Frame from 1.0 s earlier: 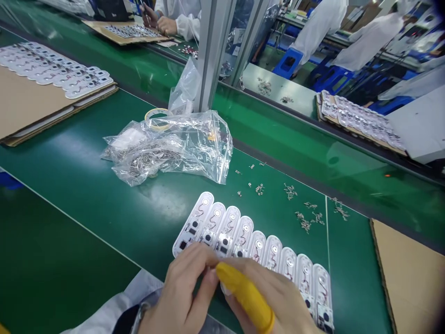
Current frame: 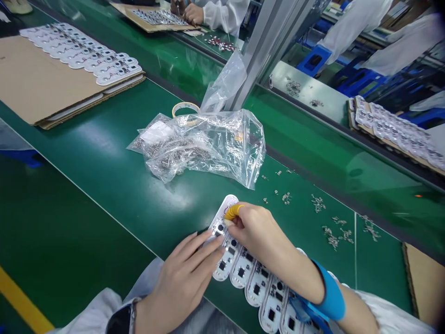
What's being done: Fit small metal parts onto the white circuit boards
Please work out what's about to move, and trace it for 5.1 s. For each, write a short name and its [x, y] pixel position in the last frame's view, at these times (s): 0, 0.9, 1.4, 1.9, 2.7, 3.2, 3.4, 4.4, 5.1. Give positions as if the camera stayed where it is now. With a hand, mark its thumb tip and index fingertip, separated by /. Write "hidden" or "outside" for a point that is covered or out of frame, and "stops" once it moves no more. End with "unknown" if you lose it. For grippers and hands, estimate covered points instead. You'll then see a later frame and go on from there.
small metal part: hidden [274, 191] [265, 271] [255, 302] [238, 237] hidden hidden hidden hidden
small metal part: hidden hidden hidden hidden hidden hidden hidden [274, 197] [260, 307]
left hand: [207, 262]/[226, 252] [207, 262]/[226, 251] [256, 276]/[269, 306] [251, 282]/[248, 324] [212, 264]/[220, 272] [212, 264]/[221, 269] [212, 263]/[222, 269] [212, 265]/[222, 270] [260, 296]/[253, 321]
right hand: [238, 223]/[240, 232] [278, 190]/[280, 194] [276, 275]/[277, 264] [259, 282]/[254, 287] [249, 242]/[245, 263] [278, 201]/[270, 198] [292, 201]/[297, 191] [279, 196]/[277, 196] unknown

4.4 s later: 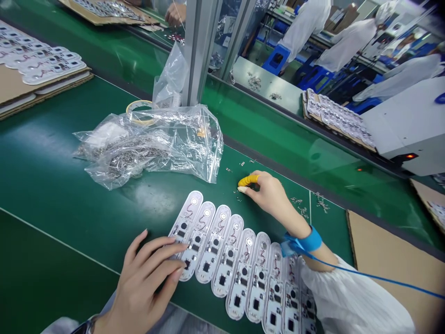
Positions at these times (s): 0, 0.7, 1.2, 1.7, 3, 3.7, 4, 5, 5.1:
small metal part: [238, 187] [207, 297] [219, 233] [217, 233] hidden hidden hidden hidden hidden
small metal part: hidden hidden hidden hidden [226, 310] [235, 245] [234, 245] hidden hidden
left hand: [173, 265]/[184, 268] [202, 287]/[204, 313] [208, 284]/[219, 286] [207, 270]/[215, 262] [228, 301]/[246, 325] [230, 293]/[236, 287] [228, 288]/[233, 280] stops

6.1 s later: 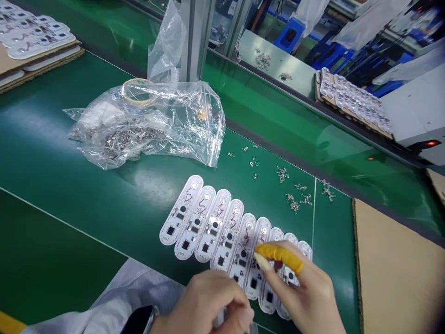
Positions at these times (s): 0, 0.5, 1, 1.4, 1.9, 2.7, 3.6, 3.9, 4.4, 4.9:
small metal part: [254, 251] [249, 245] [247, 245] [246, 245] [246, 246] hidden hidden hidden hidden hidden
small metal part: hidden hidden hidden hidden hidden hidden hidden [259, 175] [267, 303] [274, 330]
left hand: [251, 300]/[242, 322] [246, 285]/[245, 284] [248, 285]/[246, 287] [246, 287]/[243, 286] [247, 285]/[246, 285] [247, 284]/[244, 286] [246, 279]/[258, 284] [251, 290]/[260, 296] [269, 286]/[270, 315] [285, 329]/outside
right hand: [258, 263]/[258, 262] [261, 250]/[254, 251] [256, 262]/[246, 274] [258, 248]/[253, 248] [258, 256]/[248, 265] [264, 169]/[258, 168] [272, 177]/[268, 173] [264, 175]/[263, 175] [270, 304]/[273, 288] unknown

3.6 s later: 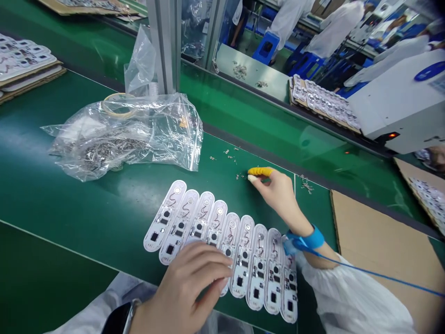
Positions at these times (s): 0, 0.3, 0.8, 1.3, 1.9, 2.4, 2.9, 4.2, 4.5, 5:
small metal part: hidden [241, 175] [240, 292] [249, 318] [247, 246] [245, 248] hidden hidden hidden hidden
small metal part: hidden hidden hidden hidden hidden hidden hidden [270, 319] [267, 258] [265, 256]
left hand: [225, 273]/[236, 277] [227, 282]/[236, 288] [238, 274]/[246, 304] [254, 312]/outside [245, 293]/[250, 288] [246, 292]/[250, 287] [246, 292]/[249, 285] [274, 314]/outside [272, 318]/[272, 312] [262, 307]/[267, 300]
right hand: [252, 176]/[248, 173] [245, 175]/[244, 175] [242, 292]/[245, 277] unknown

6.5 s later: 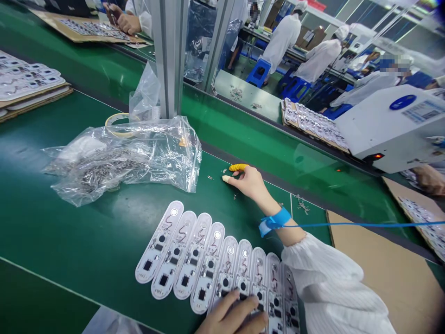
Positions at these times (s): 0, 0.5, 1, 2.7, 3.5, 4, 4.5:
small metal part: hidden hidden hidden [226, 185] outside [283, 297] [282, 292]
right hand: [224, 176]/[229, 170] [234, 169]/[234, 165] [250, 187]/[247, 180] [228, 187]/[226, 187] unknown

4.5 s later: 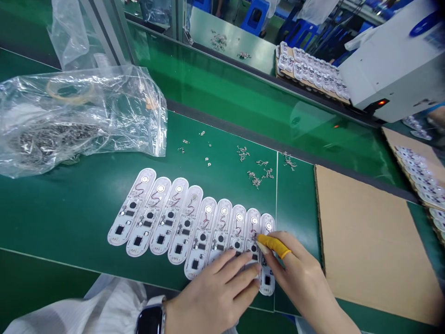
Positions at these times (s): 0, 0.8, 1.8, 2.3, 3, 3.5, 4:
small metal part: hidden hidden [242, 280] [259, 261] [273, 245] [272, 246] hidden
left hand: [251, 293]/[260, 280] [254, 300]/[259, 283] [233, 273]/[241, 300] outside [269, 298]/[276, 284] [267, 299]/[278, 286] [269, 326]/[278, 317]
right hand: [270, 245]/[261, 248] [249, 207]/[243, 203] [255, 289]/[258, 276] unknown

